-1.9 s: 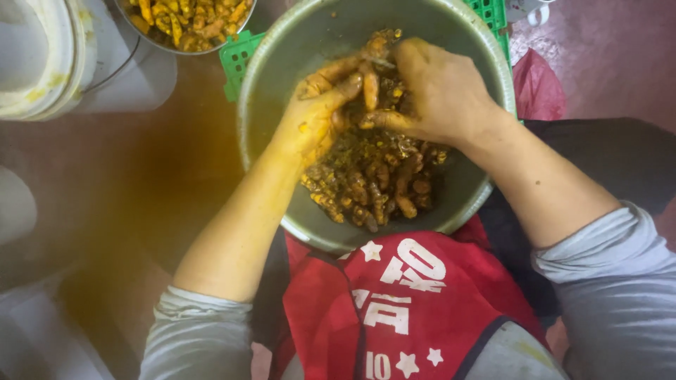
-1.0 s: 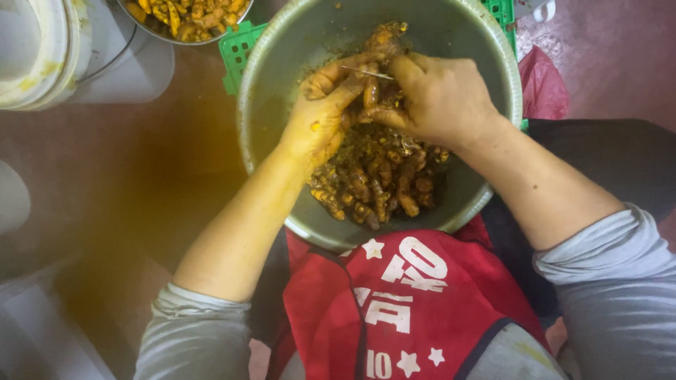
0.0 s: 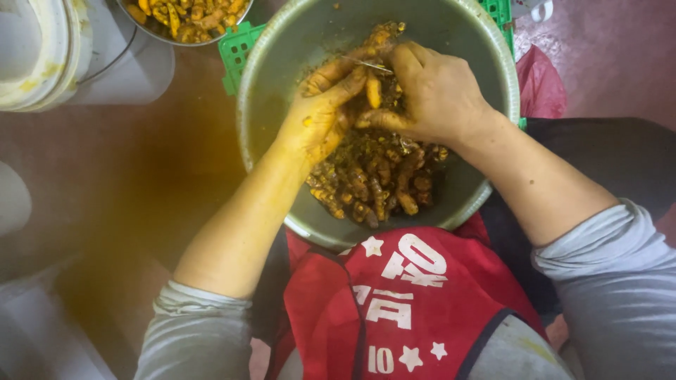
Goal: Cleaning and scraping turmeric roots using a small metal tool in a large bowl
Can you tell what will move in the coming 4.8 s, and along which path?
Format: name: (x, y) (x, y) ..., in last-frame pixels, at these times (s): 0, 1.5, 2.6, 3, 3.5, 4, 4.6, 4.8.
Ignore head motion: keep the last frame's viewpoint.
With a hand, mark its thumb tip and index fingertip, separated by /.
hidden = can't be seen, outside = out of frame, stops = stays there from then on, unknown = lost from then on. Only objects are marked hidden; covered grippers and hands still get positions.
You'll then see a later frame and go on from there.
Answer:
small knife with wooden handle: (379, 68) (357, 74) (359, 77) (365, 44) (356, 81) (356, 74) (357, 70) (362, 58)
finger-shaped turmeric root: (373, 90) (361, 92) (361, 92) (365, 90) (356, 73) (357, 89) (357, 88) (362, 86)
left hand: (362, 76)/(376, 55) (356, 82)/(365, 57) (357, 85)/(358, 85) (362, 84)/(372, 60) (351, 82)/(356, 52) (355, 84)/(359, 76) (350, 77)/(357, 65) (353, 78)/(363, 74)
right hand: (360, 118)/(392, 64) (372, 90)/(377, 24) (378, 89)/(375, 30) (383, 62)/(375, 48) (374, 94)/(377, 31) (378, 92)/(364, 37) (381, 89)/(367, 38) (385, 79)/(372, 37)

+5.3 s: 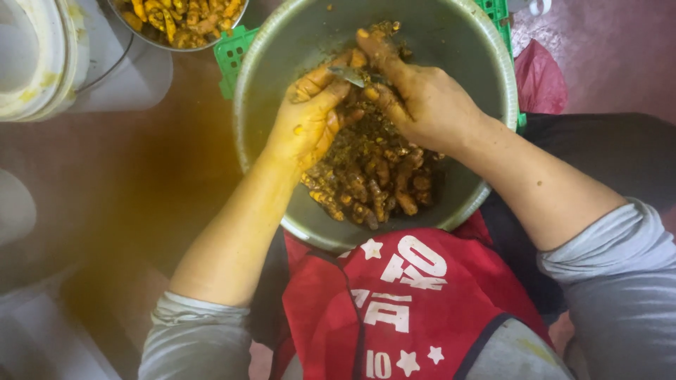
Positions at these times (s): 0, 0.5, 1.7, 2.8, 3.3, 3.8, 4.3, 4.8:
small knife with wooden handle: (352, 77) (357, 60) (370, 46) (370, 84) (364, 95) (373, 89) (381, 85) (382, 87)
finger-shaped turmeric root: (354, 89) (360, 92) (349, 81) (357, 95) (363, 107) (361, 104) (358, 91) (362, 96)
left hand: (349, 82)/(356, 64) (356, 81)/(362, 79) (345, 70)/(349, 51) (355, 71)/(352, 75) (357, 78)/(350, 80) (358, 85)/(357, 71) (350, 77)/(349, 60) (356, 78)/(359, 59)
right hand: (375, 91)/(363, 36) (381, 77)/(368, 36) (382, 74)/(392, 62) (358, 133)/(391, 80) (355, 131)/(391, 92) (359, 134)/(392, 83) (362, 129)/(391, 88) (363, 131)/(398, 89)

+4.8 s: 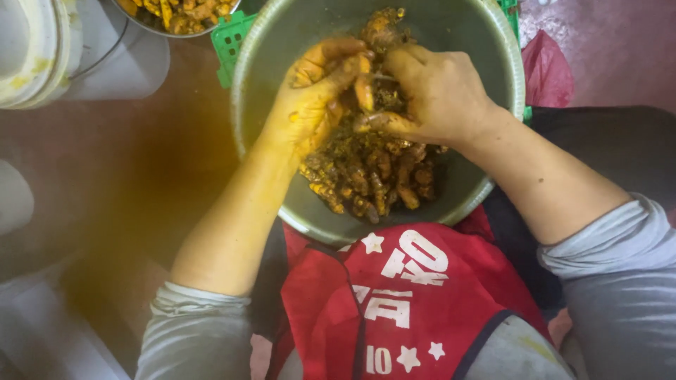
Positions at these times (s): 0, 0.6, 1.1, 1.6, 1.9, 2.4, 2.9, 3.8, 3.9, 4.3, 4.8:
small knife with wooden handle: (384, 77) (385, 80) (369, 104) (365, 101) (367, 57) (357, 66) (358, 58) (370, 50) (368, 52) (362, 59) (357, 40)
finger-shaped turmeric root: (363, 87) (364, 89) (362, 80) (360, 81) (352, 71) (354, 76) (356, 77) (360, 68) (359, 57) (359, 61) (359, 68)
left hand: (358, 67)/(361, 48) (358, 72)/(360, 51) (353, 63)/(354, 44) (354, 68)/(359, 47) (351, 77)/(347, 36) (356, 86)/(353, 35) (358, 86)/(345, 22) (356, 79)/(360, 38) (355, 79)/(356, 30) (359, 80)/(355, 31) (358, 76)/(357, 42)
right hand: (365, 123)/(401, 80) (363, 130)/(397, 71) (362, 122)/(377, 88) (369, 118)/(374, 85) (382, 73)/(374, 30) (371, 83)/(364, 29) (377, 78)/(363, 32) (377, 62)/(364, 19) (369, 83)/(366, 23) (378, 72)/(369, 17) (376, 63)/(365, 21)

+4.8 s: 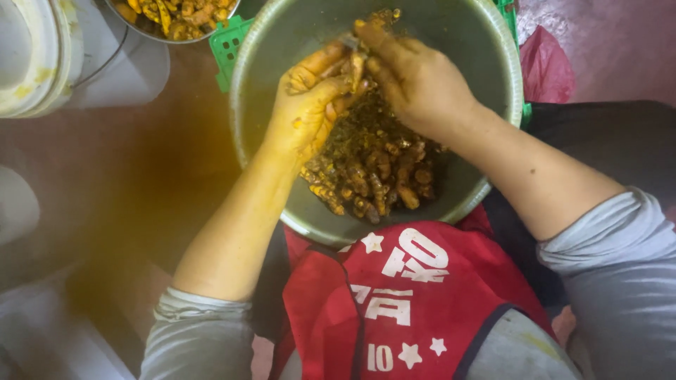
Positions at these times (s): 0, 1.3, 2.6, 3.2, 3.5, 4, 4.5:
small knife with wooden handle: (354, 43) (368, 26) (359, 96) (363, 99) (358, 132) (358, 115) (373, 90)
finger-shaped turmeric root: (356, 71) (358, 67) (357, 74) (355, 77) (354, 101) hidden hidden
left hand: (356, 79)/(354, 45) (352, 74)/(360, 48) (349, 67)/(352, 54) (344, 64)/(345, 63) (347, 93)/(346, 85) (304, 30)/(309, 31) (321, 132)/(344, 124)
right hand: (373, 65)/(361, 24) (384, 48)/(358, 33) (362, 108)/(388, 94) (361, 107)/(395, 96) (373, 147)/(389, 133) (377, 141)/(380, 106) (369, 119)/(387, 87)

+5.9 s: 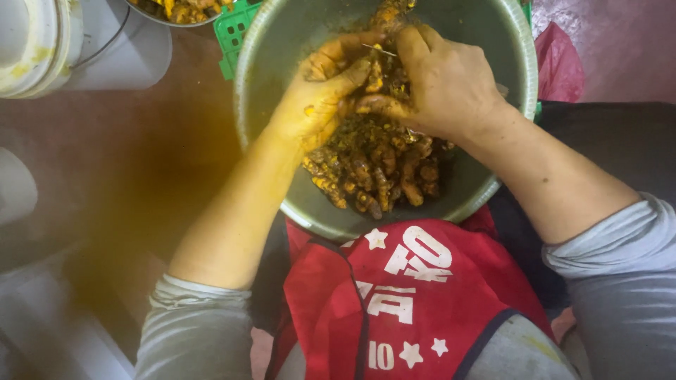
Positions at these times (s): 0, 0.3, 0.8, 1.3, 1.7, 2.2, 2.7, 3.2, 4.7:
small knife with wooden handle: (384, 52) (375, 81) (385, 70) (383, 80) (382, 74) (375, 93) (392, 51) (384, 60) (397, 64)
left hand: (371, 69)/(378, 39) (367, 70)/(375, 47) (368, 74)/(375, 48) (366, 71)/(373, 50) (365, 78)/(373, 52) (368, 68)/(375, 52) (371, 73)/(378, 48) (373, 73)/(377, 53) (371, 83)/(375, 56)
right hand: (361, 104)/(396, 32) (372, 97)/(399, 78) (375, 103)/(404, 68) (368, 103)/(403, 76) (362, 110)/(400, 72) (369, 104)/(394, 80) (364, 110)/(410, 46) (365, 114)/(401, 49) (375, 119)/(417, 84)

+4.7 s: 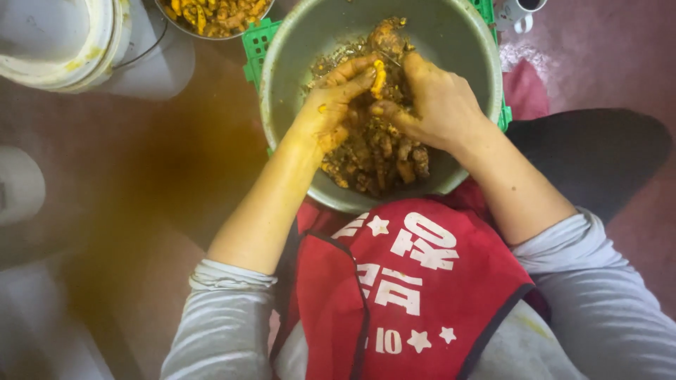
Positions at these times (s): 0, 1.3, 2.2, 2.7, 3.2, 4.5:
small knife with wooden handle: (394, 61) (388, 88) (385, 76) (377, 111) (394, 101) (364, 115)
small knobby turmeric root: (378, 77) (378, 83) (366, 92) (373, 88) (388, 94) (359, 92)
left hand: (373, 77)/(376, 59) (370, 86)/(374, 66) (360, 85)/(366, 72) (369, 80)/(372, 74) (383, 90)/(384, 79) (351, 85)/(349, 76)
right hand: (377, 106)/(411, 79) (382, 112)/(413, 84) (378, 115)/(412, 78) (396, 118)/(404, 105) (393, 127)/(418, 97) (375, 116)/(390, 107)

